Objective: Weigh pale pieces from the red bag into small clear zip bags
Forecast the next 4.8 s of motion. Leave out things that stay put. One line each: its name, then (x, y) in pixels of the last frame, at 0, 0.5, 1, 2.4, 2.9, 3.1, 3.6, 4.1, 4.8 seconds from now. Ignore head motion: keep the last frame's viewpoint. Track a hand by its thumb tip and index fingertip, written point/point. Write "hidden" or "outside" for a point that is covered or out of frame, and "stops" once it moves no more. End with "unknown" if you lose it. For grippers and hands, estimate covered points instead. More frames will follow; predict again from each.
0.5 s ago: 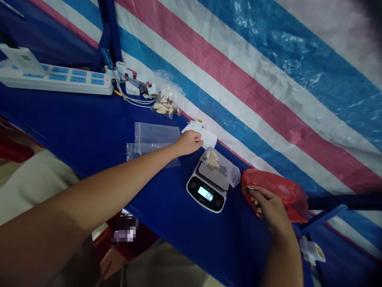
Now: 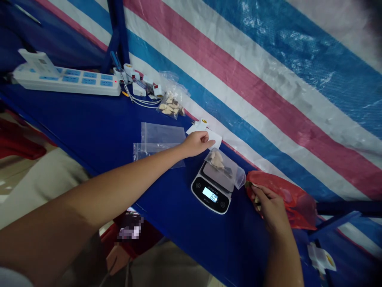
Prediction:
handful of pale pieces: (257, 201) (249, 195) (250, 196) (256, 199) (253, 196) (251, 194) (249, 190) (252, 196) (253, 197)
left hand: (213, 143)/(203, 143) (220, 156)/(216, 153) (221, 157)/(217, 153) (224, 157)/(217, 153) (215, 142)/(209, 144) stops
right hand: (251, 185)/(251, 192) (243, 180)/(243, 185) (247, 179)/(248, 188) (251, 181)/(248, 185) (249, 178)/(249, 191) (249, 179)/(248, 190) (246, 188)/(245, 179) (248, 184)/(247, 191) (249, 182)/(250, 195)

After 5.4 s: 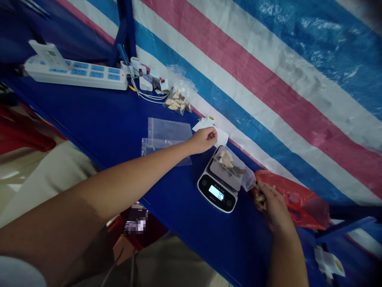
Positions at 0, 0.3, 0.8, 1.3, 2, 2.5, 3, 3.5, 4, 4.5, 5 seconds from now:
handful of pale pieces: (260, 199) (260, 198) (259, 198) (260, 197) (258, 197) (260, 196) (256, 192) (256, 193) (257, 192) stops
left hand: (215, 141)/(215, 140) (214, 140)/(214, 140) (215, 140)/(214, 140) (214, 141)/(213, 140) (213, 140)/(214, 139) (223, 143)/(214, 145) (225, 148)/(215, 148) (224, 149)/(216, 149) (225, 149)/(216, 150) (229, 150)/(218, 151) (221, 133)/(212, 138)
right hand: (257, 181)/(257, 195) (257, 181)/(256, 195) (256, 181)/(256, 194) (257, 181)/(256, 189) (253, 184)/(251, 183) (256, 182)/(255, 183) (253, 180)/(251, 182) (252, 184)/(251, 186) (238, 181)/(237, 179) (235, 178)/(235, 176) (258, 179)/(256, 183)

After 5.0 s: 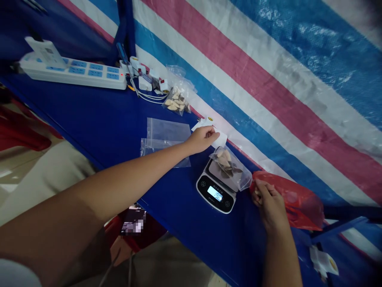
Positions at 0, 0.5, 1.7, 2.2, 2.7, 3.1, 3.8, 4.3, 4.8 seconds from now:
handful of pale pieces: (257, 192) (259, 189) (256, 187) (254, 187) (257, 184) (260, 183) (264, 183) (261, 182) (261, 182)

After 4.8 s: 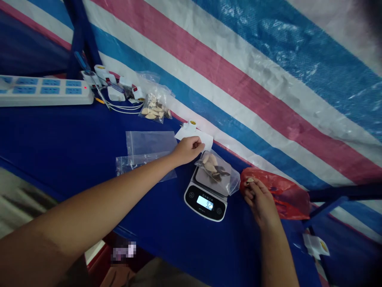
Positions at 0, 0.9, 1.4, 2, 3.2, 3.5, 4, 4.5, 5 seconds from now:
handful of pale pieces: (249, 183) (253, 184) (262, 173) (243, 185) hidden hidden hidden hidden hidden
left hand: (204, 146)/(197, 150) (204, 149)/(197, 154) (206, 147)/(198, 153) (208, 146)/(198, 151) (197, 129)/(189, 138) (197, 131)/(191, 139) (197, 132)/(191, 140) stops
right hand: (248, 180)/(248, 180) (251, 181)/(249, 181) (260, 173)/(259, 177) (239, 182)/(238, 185) (250, 182)/(252, 179) (264, 196)/(261, 194) (253, 191)/(256, 190) (258, 190)/(259, 188) (244, 175)/(244, 178)

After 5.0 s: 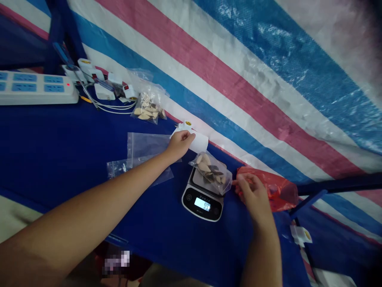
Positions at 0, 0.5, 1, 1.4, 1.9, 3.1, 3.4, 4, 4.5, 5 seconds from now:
clear zip bag with pale pieces: (211, 172) (239, 178) (231, 170) (220, 172) (220, 172) (225, 169) (238, 158) (161, 108) stops
empty clear zip bag: (133, 170) (133, 170) (133, 170) (133, 170) (133, 170) (133, 170) (133, 170) (133, 170) (134, 167) (155, 219)
left hand: (195, 135)/(188, 142) (194, 134)/(186, 142) (194, 134)/(187, 142) (193, 133)/(187, 141) (194, 134)/(188, 142) (193, 134)/(187, 141) (191, 133)/(186, 141) (192, 136)/(186, 143) (200, 96)/(194, 110) (117, 156)/(118, 159)
right hand: (240, 176)/(239, 178) (260, 168)/(252, 163) (256, 157)/(254, 156) (256, 195)/(251, 197) (255, 184)/(248, 192) (238, 167)/(245, 164) (252, 142)/(250, 128) (170, 77)/(163, 69) (149, 195)/(135, 183) (125, 249)/(138, 215)

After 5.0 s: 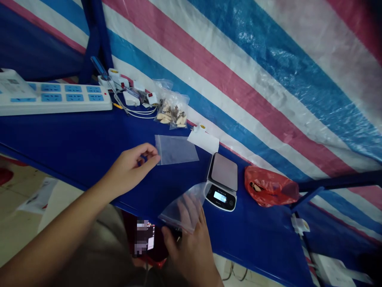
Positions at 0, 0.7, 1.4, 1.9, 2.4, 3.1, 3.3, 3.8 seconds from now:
empty clear zip bag: (184, 207) (197, 224) (316, 260) (287, 252) (290, 247) (280, 228) (283, 226) (284, 224)
left hand: (161, 156)/(158, 157) (176, 243)/(207, 202) outside/(347, 240) (296, 279)/(320, 233) (306, 286)/(320, 223) (288, 234)/(275, 230) (290, 232)/(276, 228) (280, 228)/(275, 228)
right hand: (168, 228)/(176, 202) (195, 231)/(193, 223) unknown

